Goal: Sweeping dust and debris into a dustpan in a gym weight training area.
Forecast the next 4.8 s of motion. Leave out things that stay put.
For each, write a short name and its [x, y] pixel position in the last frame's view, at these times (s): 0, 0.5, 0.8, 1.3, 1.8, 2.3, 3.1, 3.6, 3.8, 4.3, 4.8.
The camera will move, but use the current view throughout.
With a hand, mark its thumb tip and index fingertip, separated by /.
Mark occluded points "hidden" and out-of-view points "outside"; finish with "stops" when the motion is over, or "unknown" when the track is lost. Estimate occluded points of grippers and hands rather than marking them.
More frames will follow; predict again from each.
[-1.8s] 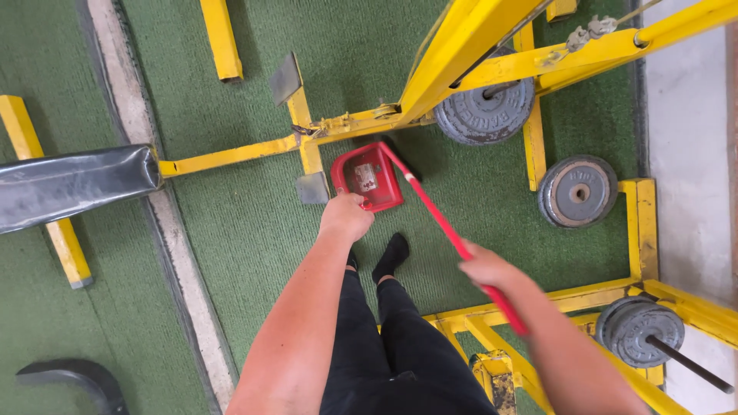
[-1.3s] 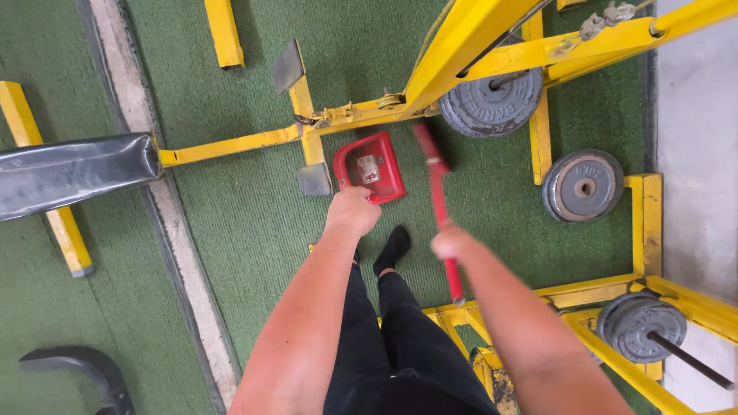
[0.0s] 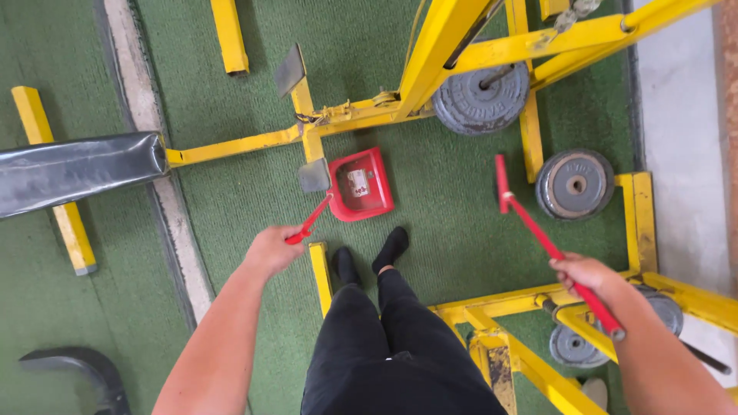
red long-handled dustpan: [359, 186] [333, 199] [328, 203] [320, 203] [318, 197] [320, 188] [317, 190] [315, 196] [313, 201] [324, 209] [339, 230]
red broom with black bristles: [542, 237] [385, 257] [447, 256] [371, 264] [504, 228] [381, 232] [384, 245] [401, 231] [381, 256] [466, 191] [429, 148]
left hand: [302, 247]/[305, 231] [310, 243]/[308, 225] [311, 240]/[311, 222] [315, 241]/[314, 224] [290, 280]/[289, 260] [321, 219]/[318, 207] [327, 229]/[327, 224] [325, 231]/[325, 226] [316, 237]/[316, 231] [326, 271]/[323, 254] [377, 290]/[361, 283]
right hand: [551, 263]/[550, 258] [387, 295]/[395, 267] [457, 293]/[466, 269] [379, 301]/[381, 276] [503, 259]/[505, 255] [394, 263]/[396, 241] [393, 283]/[393, 257] [402, 269]/[409, 257] [392, 297]/[395, 273] [490, 227]/[491, 196] [450, 155]/[438, 143]

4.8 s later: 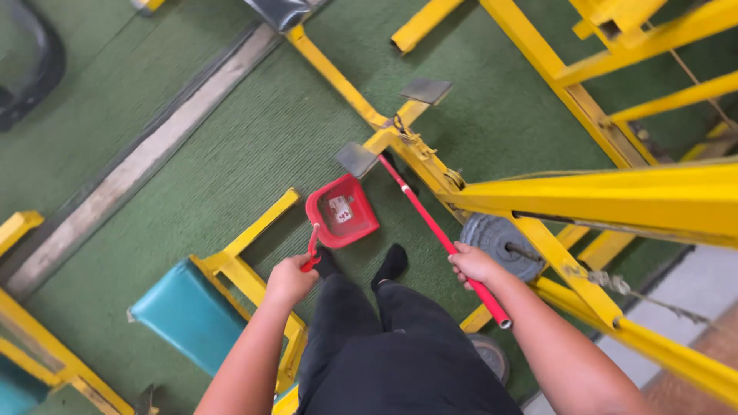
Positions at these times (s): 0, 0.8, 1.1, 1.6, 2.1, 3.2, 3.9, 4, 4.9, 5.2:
red long-handled dustpan: [341, 211] [307, 218] [304, 219] [299, 218] [305, 226] [295, 245] [280, 254] stops
red broom with black bristles: [444, 239] [427, 232] [372, 252] [398, 224] [422, 224] [451, 254] [422, 259] [429, 243] [382, 272] [398, 248]
left hand: [314, 272]/[309, 255] [313, 261]/[306, 252] [313, 260]/[307, 250] [315, 259]/[311, 254] [328, 266]/[323, 255] [284, 300]/[281, 282] [297, 293]/[295, 282] [299, 290]/[299, 280] [300, 284]/[301, 278] [297, 283]/[297, 276]
right hand: [451, 258]/[451, 243] [433, 257]/[434, 241] [391, 282]/[385, 268] [403, 246]/[400, 240] [433, 250]/[428, 243] [471, 278]/[464, 259] [443, 294]/[442, 268] [438, 272]/[436, 256] [403, 306]/[401, 277] [426, 280]/[416, 250]

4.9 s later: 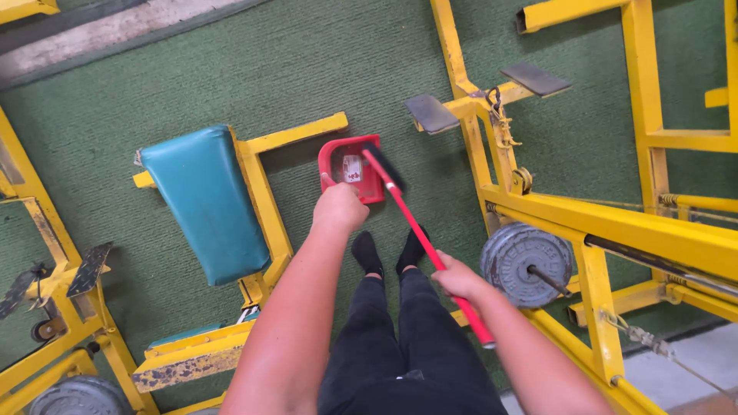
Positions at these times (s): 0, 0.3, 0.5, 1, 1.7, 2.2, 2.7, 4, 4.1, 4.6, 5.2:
red long-handled dustpan: [352, 171] [351, 174] [357, 171] [365, 166] [374, 167] [376, 165] [368, 163] [351, 172] [350, 171] [342, 175] [332, 204]
red broom with black bristles: [423, 240] [456, 224] [484, 200] [482, 209] [485, 212] [480, 219] [446, 224] [409, 255] [437, 256] [417, 250] [458, 139]
left hand: [358, 212]/[357, 207] [356, 209]/[355, 203] [358, 214]/[357, 207] [359, 210]/[359, 199] [364, 212]/[360, 200] [360, 215]/[360, 202] [364, 207]/[363, 196] [354, 203]/[352, 203] [350, 206]/[353, 200] [352, 210]/[348, 208] [335, 262]/[328, 246]
right hand: [433, 282]/[438, 253] [473, 266]/[471, 233] [496, 234]/[495, 203] [493, 243]/[495, 216] [509, 250]/[504, 221] [497, 256]/[494, 226] [457, 261]/[461, 233] [427, 295]/[423, 269] [457, 303]/[459, 274] [424, 288]/[422, 270] [488, 165]/[477, 156]

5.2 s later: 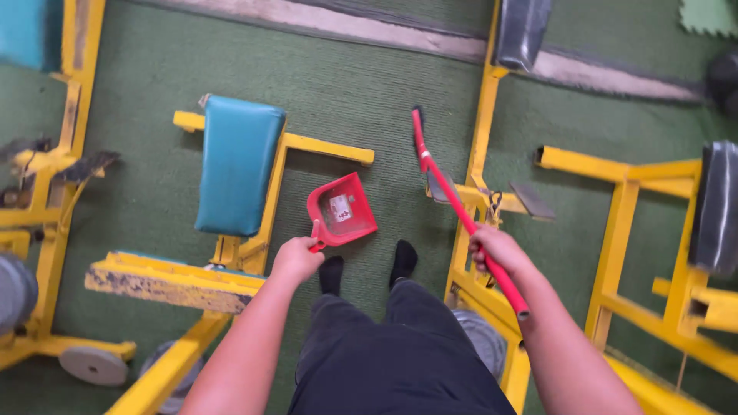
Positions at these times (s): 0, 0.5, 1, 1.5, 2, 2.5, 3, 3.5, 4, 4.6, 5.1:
red long-handled dustpan: [340, 211] [339, 232] [315, 286] [291, 328] [276, 341] [271, 345] [271, 344] [263, 330] [272, 346] outside outside
red broom with black bristles: [459, 210] [448, 154] [402, 235] [373, 282] [363, 299] [332, 235] [376, 281] [323, 238] [360, 232] [338, 220] [313, 359]
left hand: [319, 257]/[319, 242] [339, 315]/[326, 302] [321, 361]/[312, 347] [302, 383]/[293, 368] [294, 379]/[292, 369] [292, 376]/[289, 365] [287, 394]/[281, 383] [290, 365]/[287, 361] [306, 401]/[296, 392] outside outside
right hand: [472, 239]/[467, 230] [464, 179]/[472, 184] [415, 274]/[421, 279] [426, 306]/[414, 277] [403, 334]/[392, 303] [363, 261]/[354, 236] [418, 300]/[401, 273] [360, 259]/[355, 244] [407, 216]/[397, 206] [362, 213]/[375, 211] [357, 352]/[344, 333]

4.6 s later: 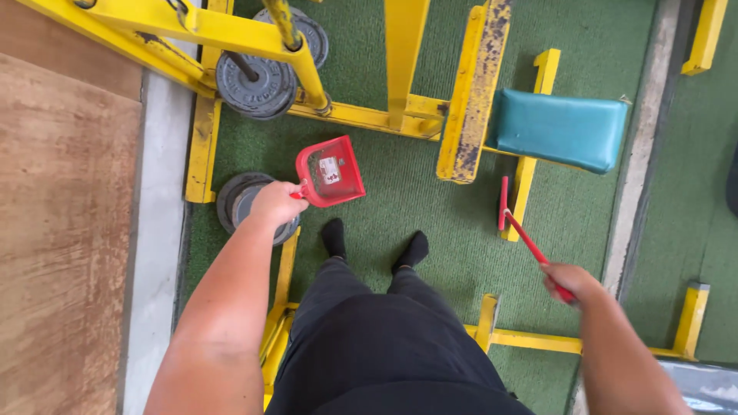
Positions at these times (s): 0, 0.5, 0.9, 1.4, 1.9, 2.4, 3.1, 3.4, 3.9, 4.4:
red long-handled dustpan: [330, 173] [304, 164] [295, 151] [296, 150] [293, 149] [286, 142] [288, 137] [284, 136] stops
red broom with black bristles: [527, 240] [395, 219] [484, 231] [376, 209] [417, 195] [434, 226] [368, 195] [433, 203] [373, 197] [348, 188]
left hand: [305, 206]/[300, 194] [288, 182]/[286, 164] [281, 187]/[283, 168] [289, 180]/[290, 162] [288, 178]/[288, 162] [272, 157]/[274, 142] [279, 155]/[286, 143] [275, 154]/[283, 141] [275, 154]/[284, 143] [278, 159]/[286, 149]
right hand: [540, 265]/[544, 278] [420, 268]/[426, 250] [485, 259]/[488, 272] [392, 257]/[400, 239] [403, 234]/[404, 238] [450, 283]/[461, 264] [370, 243]/[377, 232] [427, 240]/[430, 240] [392, 246]/[403, 231] [338, 230]/[342, 222]

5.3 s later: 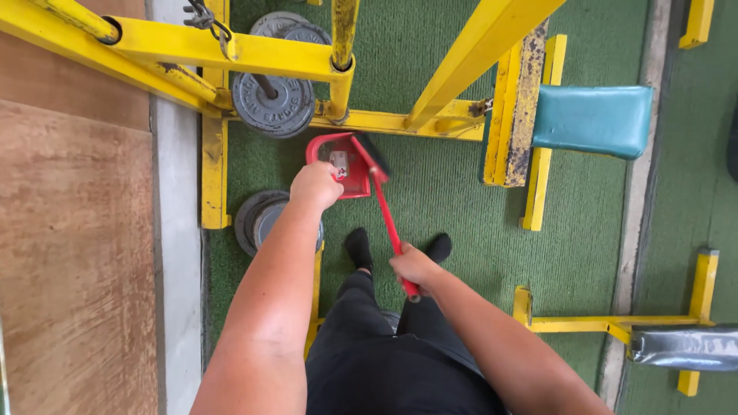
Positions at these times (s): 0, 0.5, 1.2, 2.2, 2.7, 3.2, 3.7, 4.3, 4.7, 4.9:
red long-handled dustpan: [339, 165] [337, 165] [337, 167] [331, 203] [364, 204] [308, 206] [311, 197] stops
red broom with black bristles: [386, 213] [492, 220] [497, 225] [469, 223] [440, 169] [322, 173] [289, 152] [310, 147] [352, 159] [334, 152]
left hand: [336, 187]/[336, 172] [332, 190]/[334, 175] [334, 192]/[335, 177] [325, 242]/[316, 226] [384, 261]/[368, 253] [351, 227]/[337, 226] [364, 193]/[348, 198] [361, 182]/[345, 193] stops
right hand: [393, 263]/[391, 250] [489, 254]/[492, 259] [505, 267]/[506, 265] [521, 267]/[510, 247] [524, 179]/[504, 169] [402, 167]/[380, 149] [371, 149]/[347, 134] [384, 145]/[366, 128] [427, 152]/[406, 137] [405, 149]/[385, 136]

